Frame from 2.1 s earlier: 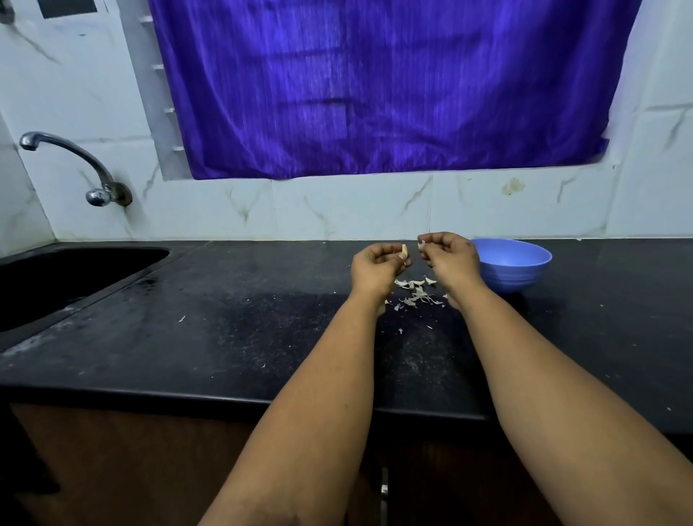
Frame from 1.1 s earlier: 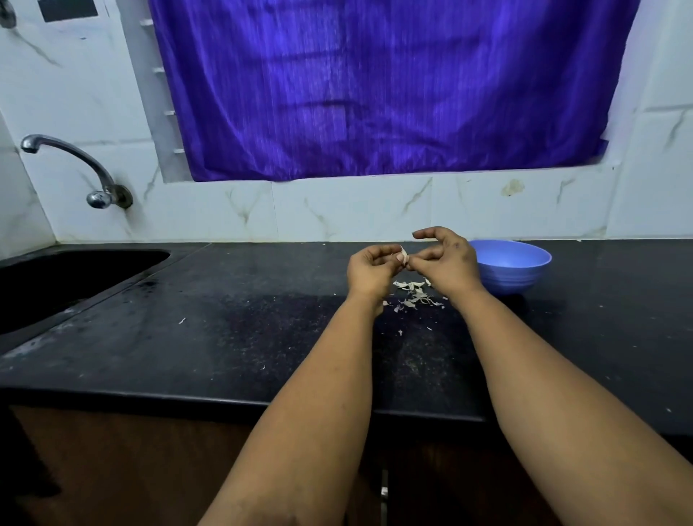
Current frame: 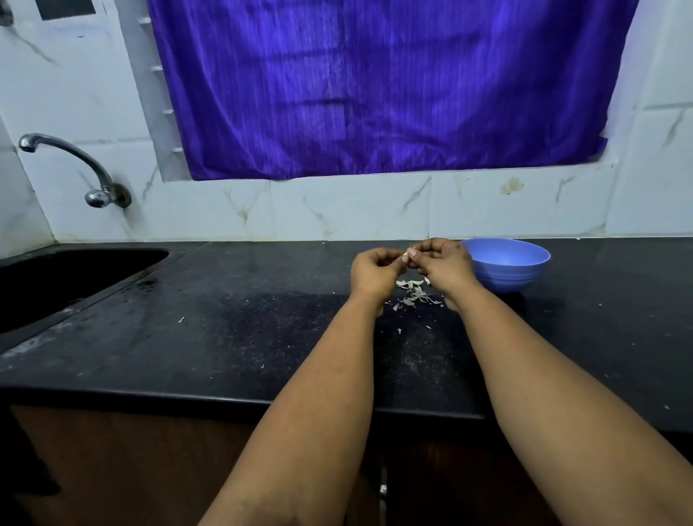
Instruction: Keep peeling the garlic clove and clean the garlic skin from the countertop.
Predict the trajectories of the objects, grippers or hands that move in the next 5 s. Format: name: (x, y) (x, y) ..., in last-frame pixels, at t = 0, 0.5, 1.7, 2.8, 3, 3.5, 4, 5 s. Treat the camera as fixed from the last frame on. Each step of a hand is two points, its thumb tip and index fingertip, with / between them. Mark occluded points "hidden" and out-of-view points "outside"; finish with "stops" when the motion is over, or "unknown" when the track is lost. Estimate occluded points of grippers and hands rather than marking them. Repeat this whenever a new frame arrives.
right hand: (410, 252)/(412, 252) (412, 253)/(412, 254) (422, 268)/(425, 266) (410, 260)/(417, 235) (410, 259)/(420, 234) (410, 253)/(411, 247) (406, 247)/(407, 246) (412, 254)/(409, 246)

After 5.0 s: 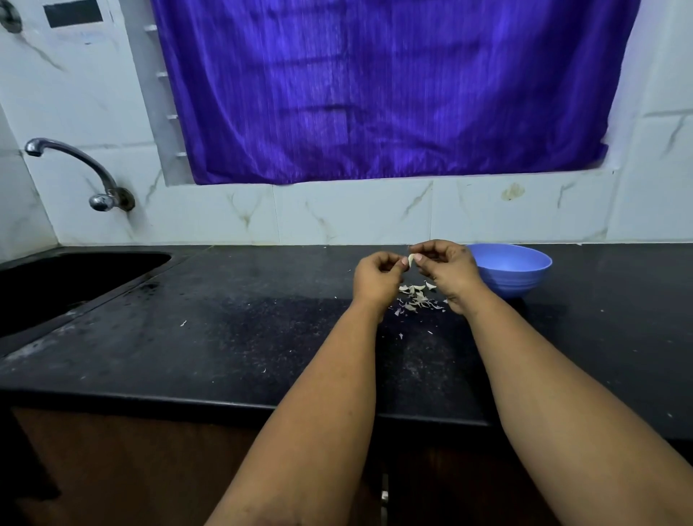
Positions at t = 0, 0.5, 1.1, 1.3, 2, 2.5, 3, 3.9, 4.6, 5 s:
left hand: (406, 259)/(406, 264) (399, 262)/(398, 269) (402, 260)/(403, 267) (407, 256)/(404, 262) (397, 255)/(400, 257) (391, 258)/(399, 262) (389, 258)/(396, 257) (397, 253)/(402, 257) (405, 265)/(407, 263) (400, 263)/(405, 260)
right hand: (413, 259)/(411, 251) (405, 266)/(405, 256) (409, 261)/(410, 251) (409, 260)/(410, 252) (404, 260)/(412, 241) (399, 266)/(411, 241) (400, 264)/(410, 245) (411, 255)/(410, 257) (416, 256)/(414, 260) (408, 254)/(406, 259)

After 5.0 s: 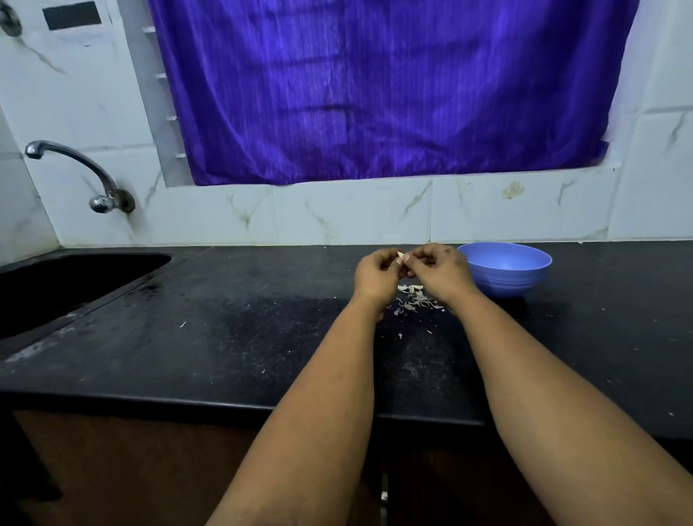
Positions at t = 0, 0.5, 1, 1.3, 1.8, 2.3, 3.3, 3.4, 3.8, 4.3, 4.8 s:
right hand: (407, 253)/(405, 259) (408, 267)/(412, 276) (411, 261)/(410, 265) (415, 257)/(410, 255) (417, 256)/(413, 261) (413, 262)/(415, 261) (403, 262)/(413, 245) (403, 262)/(415, 245) (407, 263)/(418, 249) (417, 255)/(411, 253) (420, 252)/(411, 253)

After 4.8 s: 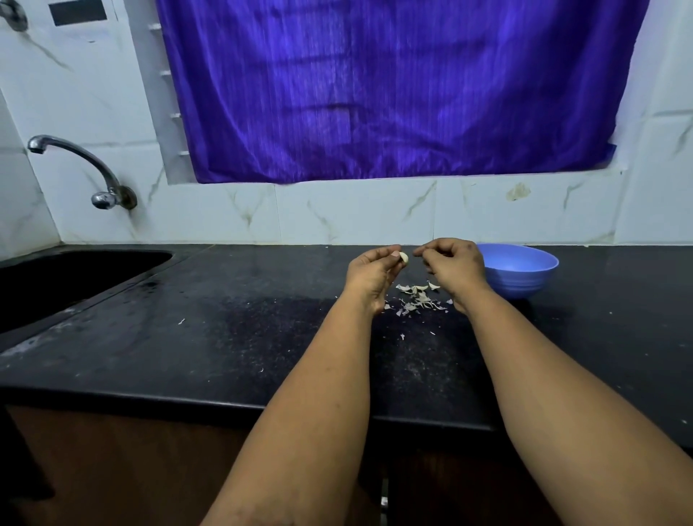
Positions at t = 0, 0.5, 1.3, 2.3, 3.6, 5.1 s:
right hand: (424, 252)/(415, 252) (405, 259)/(405, 254) (409, 261)/(413, 249) (414, 254)/(420, 242) (404, 260)/(413, 238) (403, 254)/(412, 241)

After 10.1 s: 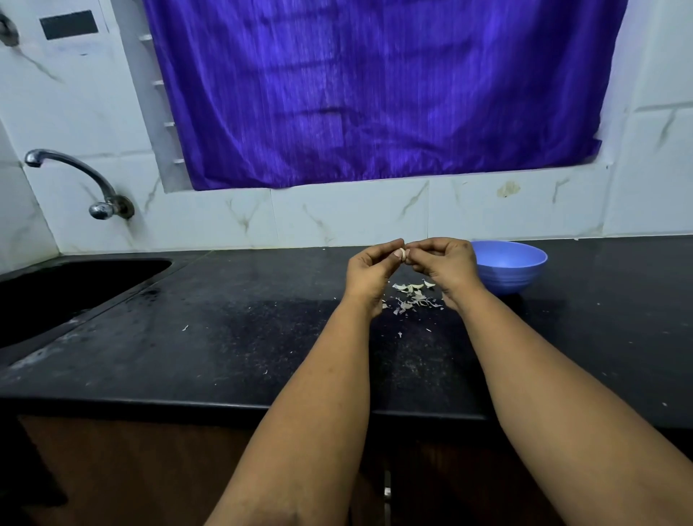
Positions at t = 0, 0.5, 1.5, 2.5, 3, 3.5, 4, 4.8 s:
right hand: (405, 255)/(407, 250) (403, 252)/(405, 239) (401, 255)/(408, 246) (400, 254)/(416, 235) (400, 251)/(415, 234) (401, 255)/(405, 250) stops

